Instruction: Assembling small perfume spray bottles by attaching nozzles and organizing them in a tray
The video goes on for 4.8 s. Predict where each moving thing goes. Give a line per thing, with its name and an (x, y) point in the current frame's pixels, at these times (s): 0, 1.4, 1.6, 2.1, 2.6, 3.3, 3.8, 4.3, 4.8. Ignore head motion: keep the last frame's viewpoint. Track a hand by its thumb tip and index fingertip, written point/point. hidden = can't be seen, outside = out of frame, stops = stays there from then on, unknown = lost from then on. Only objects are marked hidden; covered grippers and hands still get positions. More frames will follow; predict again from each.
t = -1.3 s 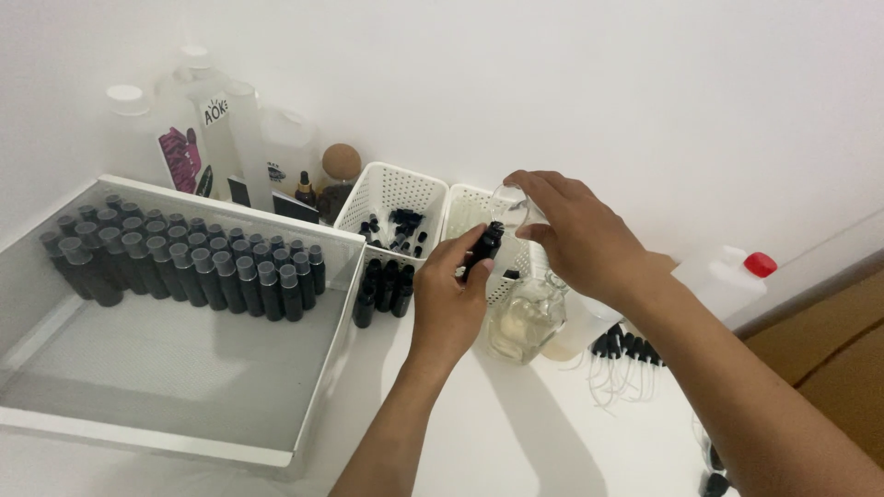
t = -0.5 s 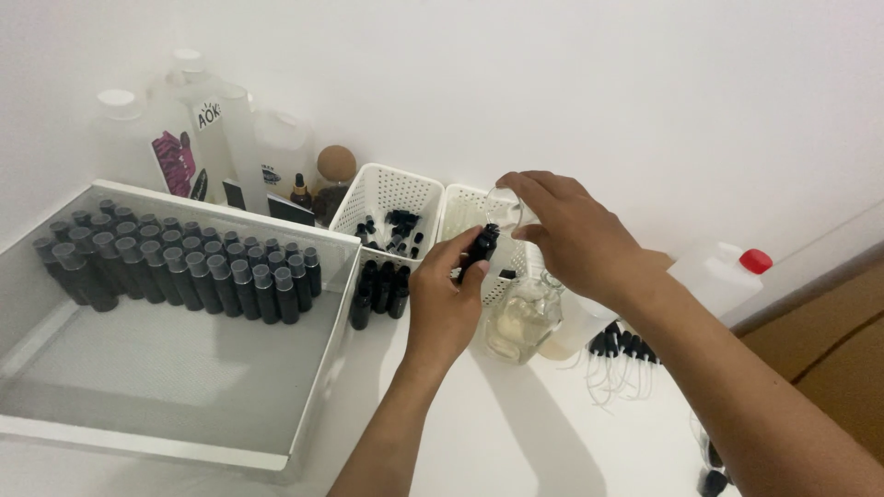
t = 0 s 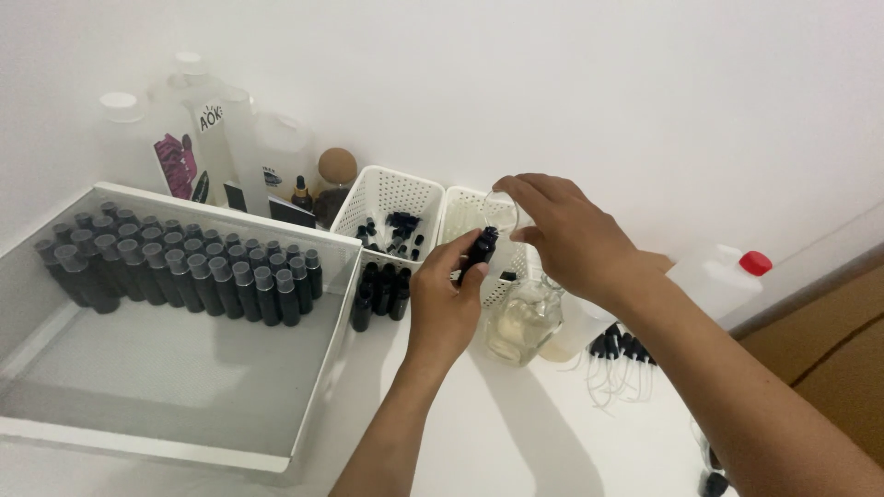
small black spray bottle: (477, 254) (474, 257) (484, 260) (447, 246) (436, 242) (446, 247) (473, 253) (482, 259) (485, 266)
small clear glass beaker: (503, 213) (494, 218) (534, 276) (623, 407) (621, 434) stops
black spray nozzle with dip tube: hidden hidden hidden hidden hidden (709, 355) (628, 252) (574, 247) (530, 244)
left hand: (480, 266)/(478, 231) (476, 267)/(476, 234) (484, 266)/(487, 234) (451, 256)/(436, 225) (440, 254)/(420, 220) (450, 258)/(438, 226) (476, 266)/(474, 231) (491, 264)/(492, 230) (487, 275)/(490, 238)
right hand: (516, 235)/(502, 187) (522, 235)/(485, 200) (553, 235)/(491, 212) (618, 431)/(608, 391) (680, 433)/(659, 405) (705, 341)/(708, 344) (647, 246)/(650, 249) (577, 240)/(582, 232) (505, 243)/(510, 243)

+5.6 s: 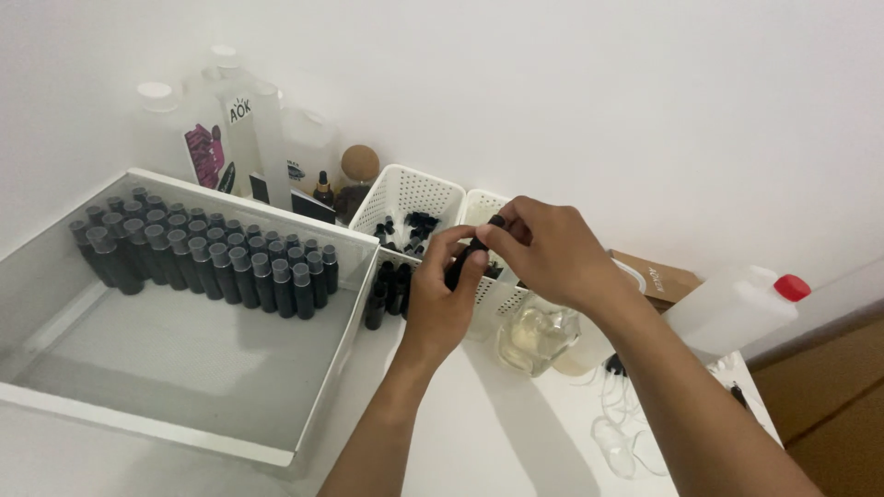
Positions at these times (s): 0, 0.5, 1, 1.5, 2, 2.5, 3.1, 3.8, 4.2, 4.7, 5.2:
small black spray bottle: (464, 262) (476, 260) (476, 267) (479, 280) (493, 279) (485, 276) (481, 260) (554, 259) (569, 251) (561, 251) (508, 269)
black spray nozzle with dip tube: (492, 228) (497, 225) (485, 225) (493, 227) (511, 223) (497, 220) (477, 212) (561, 217) (573, 205) (559, 204) (493, 221)
left hand: (479, 248)/(478, 229) (481, 250)/(493, 246) (464, 242)/(487, 255) (468, 243)/(492, 266) (481, 256)/(501, 278) (477, 246)/(498, 274) (471, 248)/(489, 235) (422, 218)/(424, 210) (413, 236)/(415, 235) (429, 205)/(429, 195) (459, 191)/(481, 183)
right hand: (487, 233)/(500, 235) (474, 233)/(498, 246) (471, 225)/(467, 228) (473, 241)/(488, 245) (495, 240)/(479, 247) (494, 228)/(465, 237) (494, 238)/(474, 214) (555, 277)/(553, 270) (569, 275)/(560, 251) (565, 272)/(553, 249) (510, 289)/(515, 262)

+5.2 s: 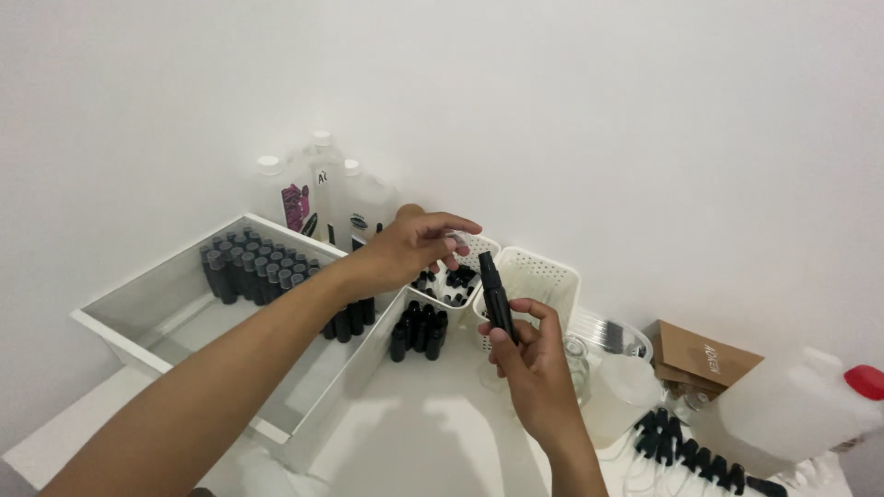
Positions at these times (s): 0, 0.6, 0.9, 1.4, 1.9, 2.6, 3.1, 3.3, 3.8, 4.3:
small black spray bottle: (499, 313) (528, 306) (515, 309) (497, 305) (354, 266) (237, 277) (236, 284) (241, 287) (237, 291) (231, 284)
black spray nozzle with dip tube: (488, 269) (523, 263) (504, 268) (489, 271) (346, 237) (228, 248) (230, 258) (236, 259) (241, 267) hidden
small clear plastic cap: (457, 246) (461, 224) (494, 233) (487, 263) (344, 231) (226, 242) (228, 252) (235, 254) (241, 263) hidden
left hand: (457, 241)/(480, 236) (467, 231)/(459, 219) (499, 233)/(494, 220) (493, 236)/(507, 261) (346, 207)/(369, 217) (214, 229)/(241, 248) (226, 238)/(241, 247) (231, 236)/(248, 241) (256, 269)/(247, 279) (228, 278)/(233, 274)
right hand: (496, 331)/(509, 309) (528, 324)/(538, 303) (514, 327)/(524, 305) (498, 327)/(515, 313) (496, 325)/(497, 318) (497, 324)/(486, 321) (494, 325)/(479, 321) stops

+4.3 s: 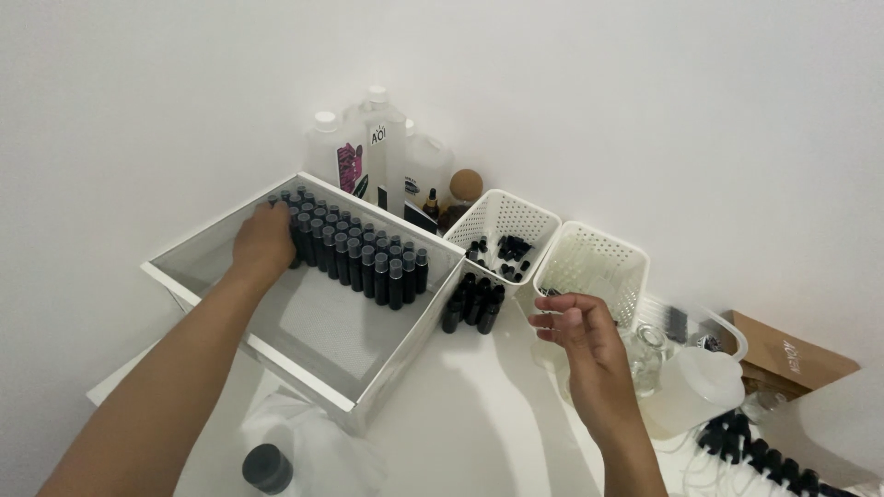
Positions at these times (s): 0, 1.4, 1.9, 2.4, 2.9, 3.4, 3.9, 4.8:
clear glass bottle of yellowish liquid: (641, 364) (616, 374) (613, 386) (651, 391) (649, 393) (668, 395) (682, 397) (686, 397)
left hand: (283, 237)/(287, 233) (547, 381)/(536, 366) (544, 387)/(538, 366) (544, 388)/(541, 364) stops
right hand: (570, 309)/(550, 303) (595, 394)/(655, 344) (580, 393)/(659, 368) (628, 393)/(709, 344) (620, 404)/(634, 330) (632, 393)/(637, 320) (642, 392)/(629, 311) (641, 386)/(628, 310)

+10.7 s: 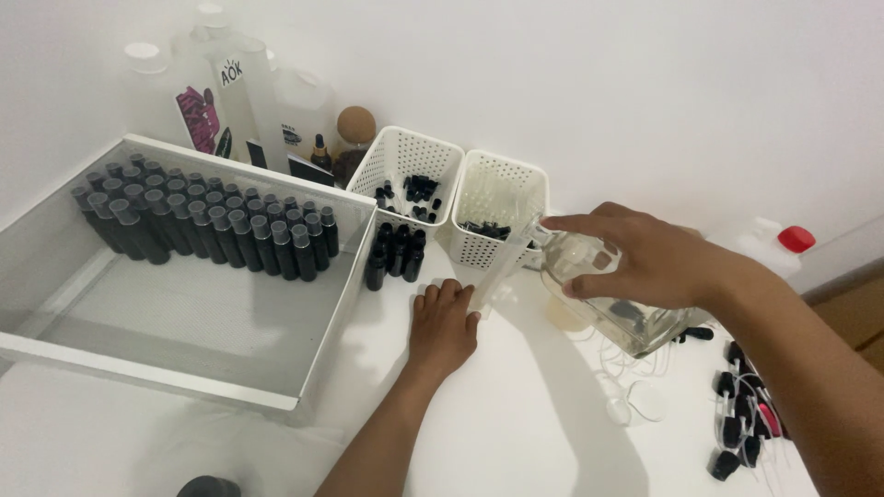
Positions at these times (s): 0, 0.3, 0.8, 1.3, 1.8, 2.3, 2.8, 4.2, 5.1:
clear glass bottle of yellowish liquid: (610, 291) (606, 293) (536, 298) (539, 290) stops
plastic squeeze bottle with curved spout: (568, 311) (568, 311) (568, 311) (568, 311) (620, 284) (631, 323) (620, 326) (649, 327) (645, 325)
right hand: (571, 290)/(543, 222) (567, 290)/(545, 223) (529, 324)/(553, 263) (634, 279)/(643, 275) (600, 293)/(631, 263) (611, 345)/(648, 291) (603, 344)/(640, 297) (634, 341)/(671, 292) (629, 338)/(668, 288)

